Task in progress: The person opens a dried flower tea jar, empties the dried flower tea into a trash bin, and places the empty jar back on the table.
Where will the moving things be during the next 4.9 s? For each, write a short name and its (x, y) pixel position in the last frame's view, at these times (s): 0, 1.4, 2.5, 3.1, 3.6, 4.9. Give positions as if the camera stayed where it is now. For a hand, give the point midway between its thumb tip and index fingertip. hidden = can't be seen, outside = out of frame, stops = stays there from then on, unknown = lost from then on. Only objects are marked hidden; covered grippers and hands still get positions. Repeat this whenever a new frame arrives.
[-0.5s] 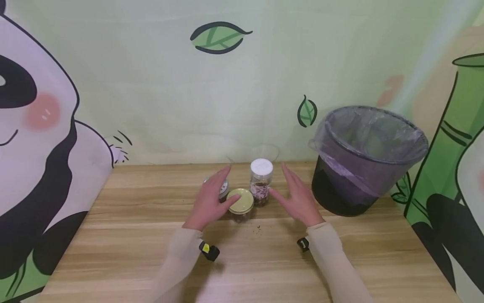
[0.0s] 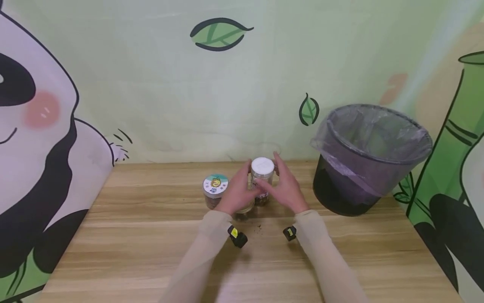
tall clear jar with floral label: (262, 183) (259, 176) (254, 205) (256, 216) (252, 217) (255, 222)
white jar lid: (262, 166) (263, 159) (258, 185) (261, 196) (252, 193) (260, 200)
left hand: (255, 171) (261, 176) (259, 204) (261, 214) (258, 213) (260, 219)
right hand: (261, 165) (254, 167) (240, 180) (240, 194) (256, 185) (244, 198)

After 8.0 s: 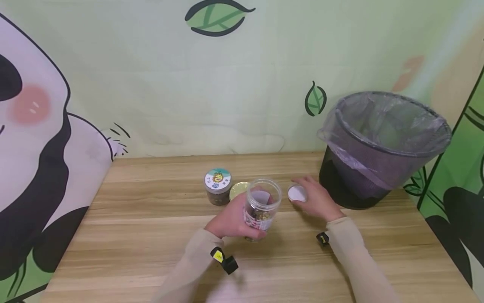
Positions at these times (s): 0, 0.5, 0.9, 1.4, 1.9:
tall clear jar with floral label: (259, 211) (259, 211) (259, 206) (262, 165) (261, 158)
left hand: (264, 213) (264, 213) (264, 207) (266, 170) (263, 163)
right hand: (286, 187) (287, 193) (285, 187) (329, 148) (359, 147)

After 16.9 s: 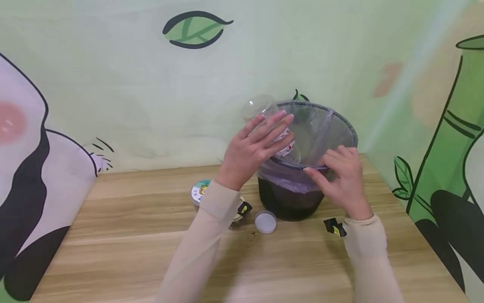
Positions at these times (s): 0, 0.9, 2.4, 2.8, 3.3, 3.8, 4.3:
tall clear jar with floral label: (273, 132) (269, 131) (270, 128) (270, 128) (256, 125) (246, 130) (238, 138)
left hand: (275, 131) (267, 127) (272, 127) (266, 124) (248, 119) (240, 131) (232, 145)
right hand: (305, 170) (305, 170) (306, 170) (307, 170) (306, 169) (299, 165) (271, 153)

